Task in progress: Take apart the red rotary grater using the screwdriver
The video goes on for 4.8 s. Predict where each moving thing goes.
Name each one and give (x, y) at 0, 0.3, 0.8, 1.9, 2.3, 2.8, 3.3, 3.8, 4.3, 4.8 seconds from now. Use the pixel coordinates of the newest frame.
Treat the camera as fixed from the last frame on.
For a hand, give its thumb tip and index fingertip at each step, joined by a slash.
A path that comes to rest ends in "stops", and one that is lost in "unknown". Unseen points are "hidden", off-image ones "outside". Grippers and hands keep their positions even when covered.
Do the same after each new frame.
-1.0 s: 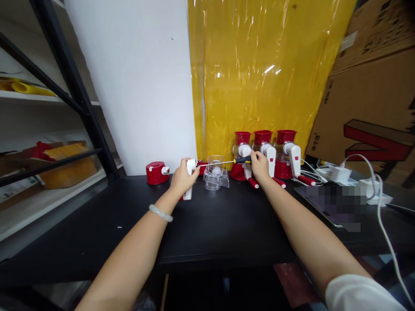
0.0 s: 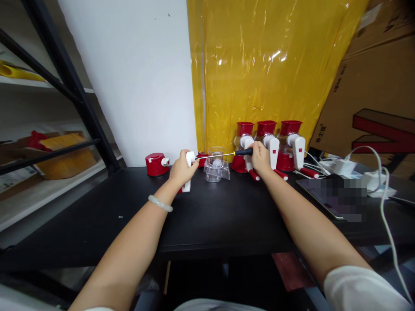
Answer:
right hand: (255, 142)/(250, 149) (252, 144)/(249, 152) (249, 147)/(249, 158) (248, 143)/(247, 149) (246, 145)/(246, 153) (245, 145)/(248, 148) (248, 142)/(246, 149) (246, 143)/(248, 147) (246, 145)/(249, 144) (246, 146)/(249, 142)

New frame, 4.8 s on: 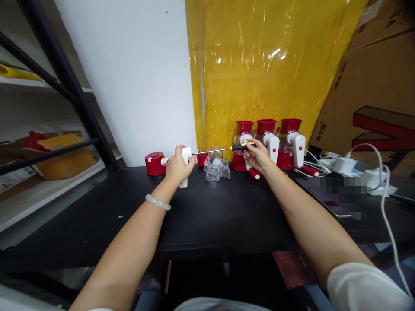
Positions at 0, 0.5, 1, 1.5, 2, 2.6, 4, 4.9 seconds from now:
right hand: (246, 145)/(249, 141) (246, 146)/(247, 141) (247, 141)/(245, 150) (245, 143)/(247, 144) (243, 147)/(246, 142) (243, 143)/(243, 148) (245, 143)/(246, 145) (247, 141)/(246, 146)

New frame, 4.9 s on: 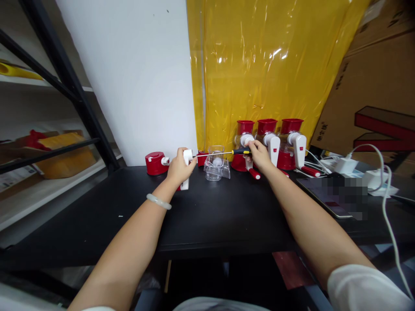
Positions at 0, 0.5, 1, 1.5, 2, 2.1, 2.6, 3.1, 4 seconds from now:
left hand: (195, 159)/(188, 151) (194, 158)/(187, 151) (195, 158)/(187, 151) (195, 159)/(188, 151) (195, 159)/(188, 151) (195, 159)/(189, 152) (196, 159)/(190, 152) (188, 154)/(192, 154) (189, 154)/(192, 154)

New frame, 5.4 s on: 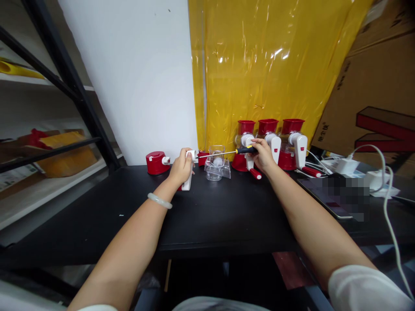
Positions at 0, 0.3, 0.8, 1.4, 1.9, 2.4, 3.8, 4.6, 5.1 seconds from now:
right hand: (251, 143)/(254, 141) (259, 138)/(254, 142) (250, 141)/(253, 143) (258, 137)/(254, 143) (249, 142)/(254, 142) (251, 147)/(254, 143) (250, 144)/(254, 143) (249, 140)/(252, 145) (250, 147)/(253, 144)

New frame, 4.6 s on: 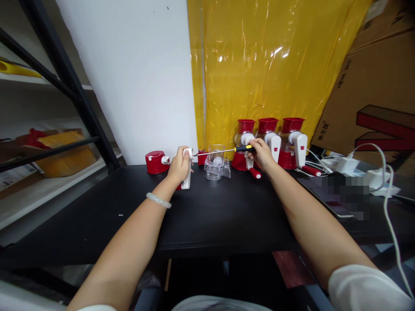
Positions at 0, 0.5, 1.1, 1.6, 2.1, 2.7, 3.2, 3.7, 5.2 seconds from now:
right hand: (249, 139)/(252, 144) (249, 146)/(252, 143) (249, 139)/(251, 144) (247, 143)/(252, 142) (247, 148)/(251, 141) (248, 140)/(251, 142) (249, 145)/(252, 140) (248, 140)/(251, 144) (250, 146)/(253, 142)

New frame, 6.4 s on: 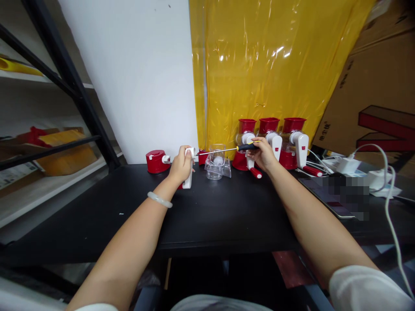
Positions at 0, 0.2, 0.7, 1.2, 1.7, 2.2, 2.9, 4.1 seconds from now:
right hand: (253, 142)/(255, 140) (267, 132)/(256, 141) (253, 143)/(255, 140) (255, 136)/(255, 142) (255, 142)/(257, 140) (260, 134)/(256, 143) (258, 135)/(255, 143) (254, 138)/(256, 142)

